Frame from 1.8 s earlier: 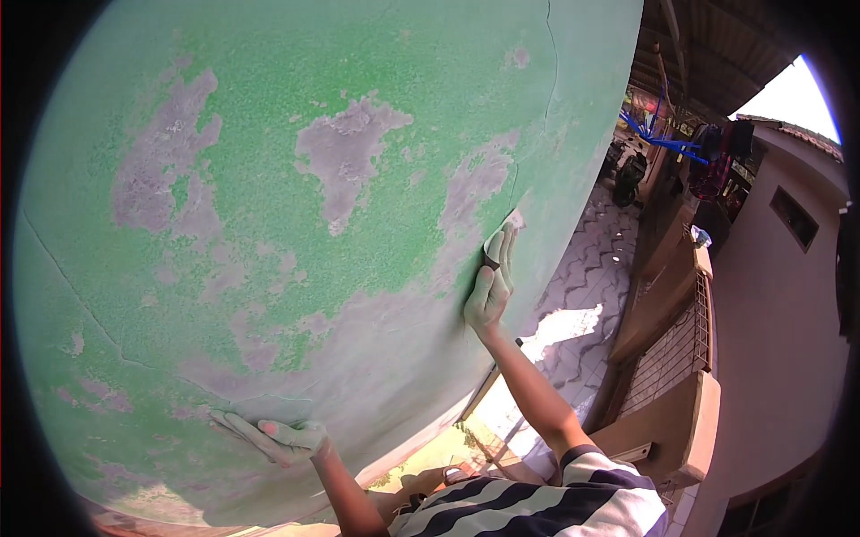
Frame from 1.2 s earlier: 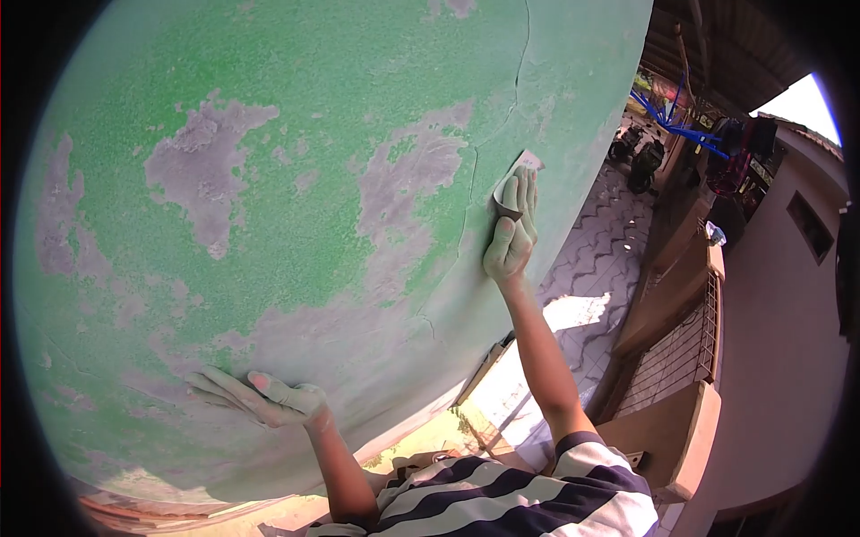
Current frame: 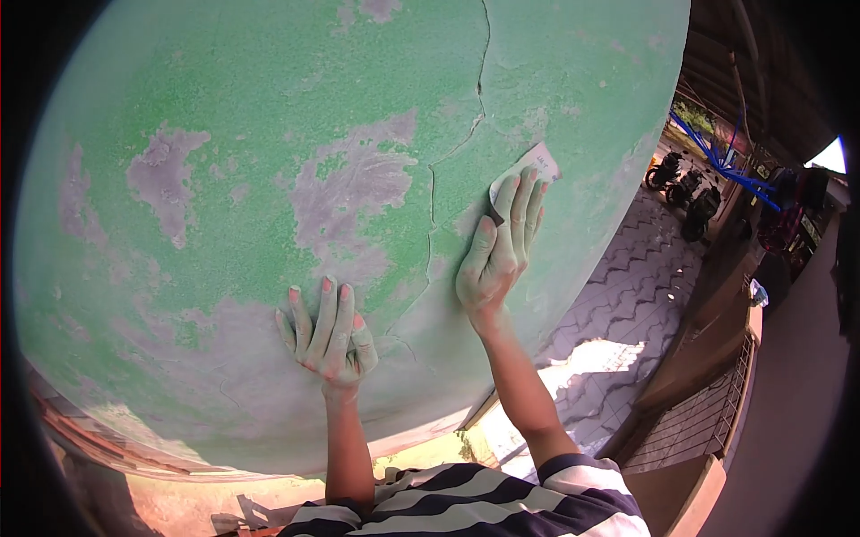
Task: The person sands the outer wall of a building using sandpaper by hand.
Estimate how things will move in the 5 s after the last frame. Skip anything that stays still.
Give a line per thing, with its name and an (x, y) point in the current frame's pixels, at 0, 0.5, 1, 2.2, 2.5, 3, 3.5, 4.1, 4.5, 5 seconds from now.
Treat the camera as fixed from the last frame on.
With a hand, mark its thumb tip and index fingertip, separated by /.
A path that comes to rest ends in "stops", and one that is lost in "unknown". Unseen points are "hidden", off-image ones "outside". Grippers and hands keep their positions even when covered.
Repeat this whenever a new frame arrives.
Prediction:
white-backed sandpaper sheet: (521, 179) (430, 238) (370, 227) (291, 135) (289, 282) (300, 306) (290, 251) (364, 295) (444, 291) (367, 313)
left hand: (351, 317)/(339, 286) (341, 324)/(337, 293) (323, 335)/(328, 305) (286, 353)/(280, 320) (229, 350)/(199, 323) (182, 366)/(149, 343) (181, 370)/(148, 345) (171, 373)/(141, 350) (169, 376)/(138, 354) unknown
right hand: (486, 221)/(503, 178) (405, 287)/(410, 242) (377, 270)/(370, 219) (286, 206)/(277, 143) (289, 320)/(274, 288) (289, 342)/(292, 306) (277, 297)/(286, 251) (311, 327)/(333, 293) (403, 312)/(425, 288) (331, 339)/(350, 313)

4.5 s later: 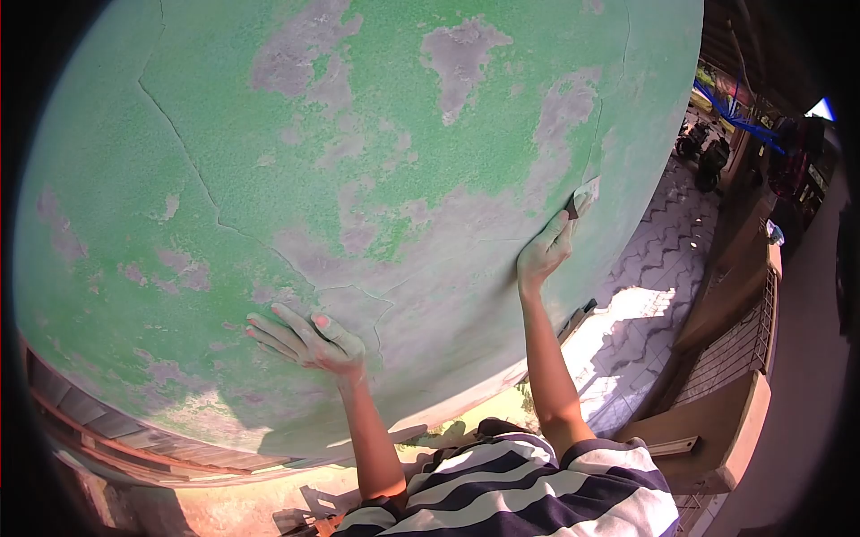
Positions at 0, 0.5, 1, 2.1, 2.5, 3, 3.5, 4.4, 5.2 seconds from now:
white-backed sandpaper sheet: (583, 197) (533, 218) (491, 240) (460, 135) (460, 166) (422, 181) (397, 172) (385, 88) (478, 202)
right hand: (556, 216)/(562, 200) (498, 247)/(515, 220) (473, 268)/(484, 235) (447, 191)/(449, 143) (451, 214)/(460, 170) (411, 235)/(416, 189) (428, 240)/(413, 198) (530, 225)/(533, 241) (538, 237)/(538, 251)

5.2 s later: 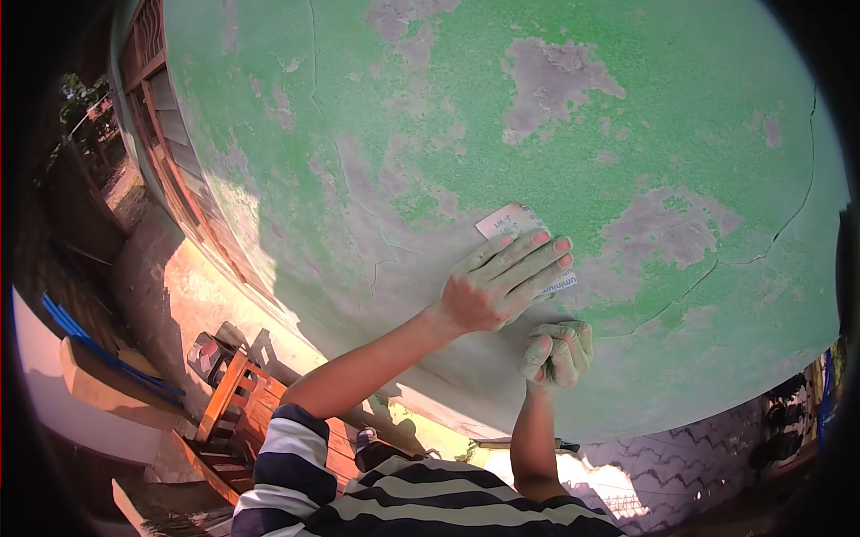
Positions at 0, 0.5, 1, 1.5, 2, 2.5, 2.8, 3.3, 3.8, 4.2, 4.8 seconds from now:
white-backed sandpaper sheet: (525, 251) (508, 207) (431, 220) (371, 189) (366, 192) (326, 175) (302, 112) (296, 124) (263, 123) (298, 148) (230, 138)
left hand: (532, 285)/(550, 250) (514, 242)/(543, 211) (441, 251)/(454, 219) (381, 210)/(379, 172) (376, 223)/(385, 187) (344, 202)/(339, 168) (319, 137)/(314, 98) (317, 157)/(318, 122) (290, 143)/(277, 115) (311, 170)/(307, 137) (248, 148)/(242, 129)
right hand: (542, 329)/(535, 342) (577, 343)/(535, 338) (566, 322)/(539, 336) (478, 296)/(463, 305) (411, 224)/(407, 250) (401, 223)/(398, 250) (400, 222)/(405, 215) (397, 230)/(403, 221) (401, 233)/(409, 225) stops

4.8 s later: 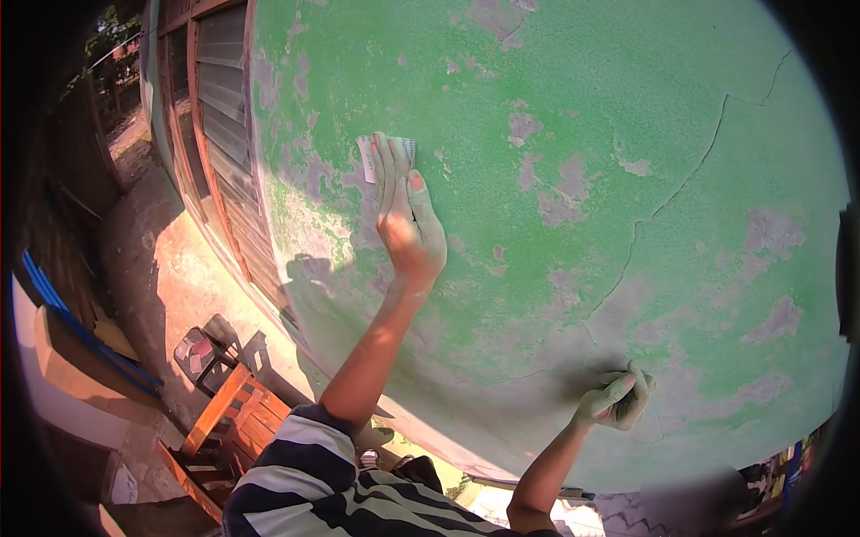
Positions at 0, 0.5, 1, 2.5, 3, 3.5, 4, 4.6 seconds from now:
white-backed sandpaper sheet: (387, 158) (443, 215) (503, 260) (588, 289) (569, 264) (578, 304) (551, 319) (470, 243)
left hand: (427, 191)/(409, 151) (477, 254)/(461, 208) (521, 299)/(526, 255) (587, 331)/(605, 296) (572, 299)/(582, 254) (580, 335)/(596, 302) (555, 349)/(558, 317) (507, 286)/(489, 243)
right hand: (634, 376)/(633, 364) (639, 385)/(638, 370) (640, 385)/(637, 372) (656, 385)/(652, 366) (650, 402)/(655, 382) (654, 407)/(657, 389) (656, 412)/(659, 389) (656, 416)/(658, 389)

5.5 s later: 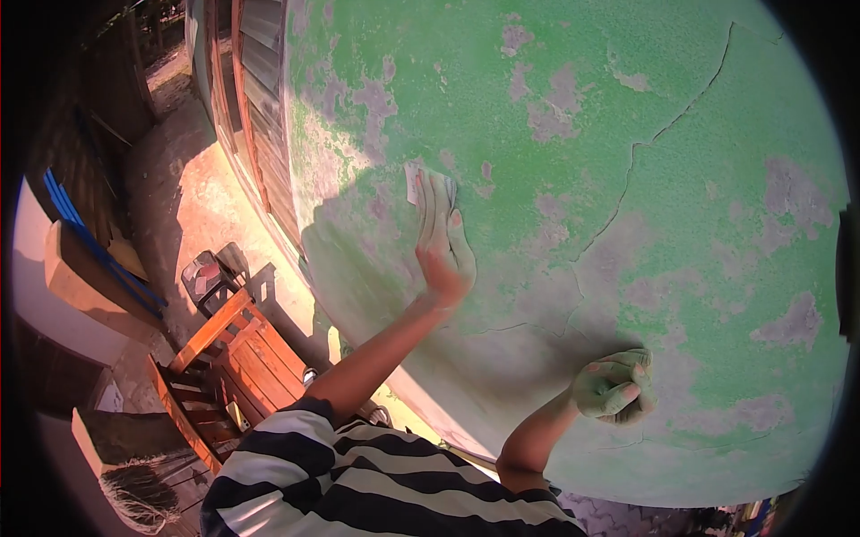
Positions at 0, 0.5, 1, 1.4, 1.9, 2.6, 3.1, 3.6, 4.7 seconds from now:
white-backed sandpaper sheet: (431, 187) (420, 203) (413, 189) (437, 213) (414, 191) (352, 101) (378, 137) (361, 131) (348, 97)
left hand: (458, 216)/(440, 176) (438, 231)/(425, 193) (429, 217)/(420, 183) (443, 241)/(444, 208) (414, 212)/(424, 184) (362, 124)/(358, 93) (381, 160)/(387, 132) (368, 154)/(369, 126) (350, 121)/(356, 91)
right hand: (634, 387)/(633, 369) (622, 371)/(611, 359) (590, 352)/(590, 333) (559, 317)/(544, 314) (506, 270)/(504, 264) (457, 212)/(462, 209) (451, 215)/(455, 207) (444, 217)/(448, 201) (375, 156)/(383, 152)

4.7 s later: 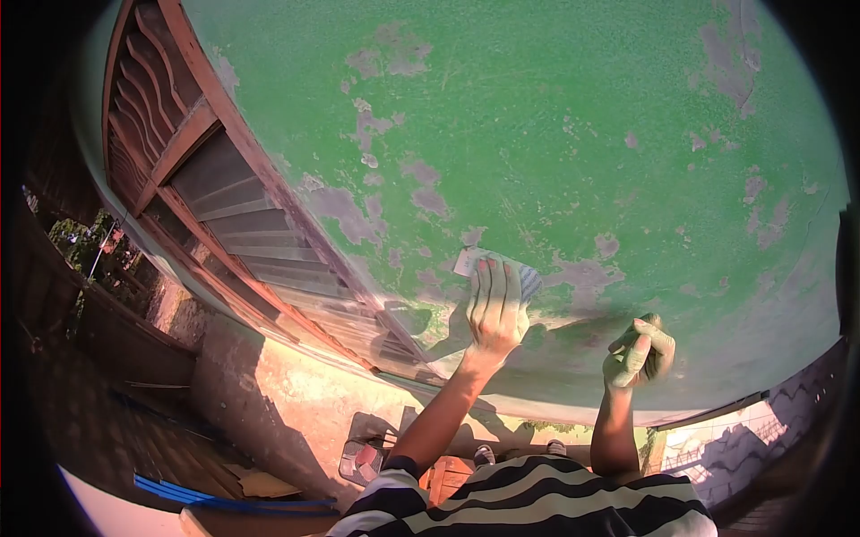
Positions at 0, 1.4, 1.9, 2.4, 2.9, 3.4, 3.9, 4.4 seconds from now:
white-backed sandpaper sheet: (496, 273) (403, 313) (401, 303) (399, 292) (379, 258) (393, 240) (307, 146) (184, 21)
left hand: (517, 294)/(503, 262) (421, 318)/(403, 298) unknown
right hand: (646, 337)/(638, 323) (555, 304)/(556, 293) (553, 307)/(551, 294) (554, 307)/(555, 298) (550, 301)/(547, 290) (597, 291)/(588, 281) (625, 287)/(612, 282) (627, 284)/(615, 274)

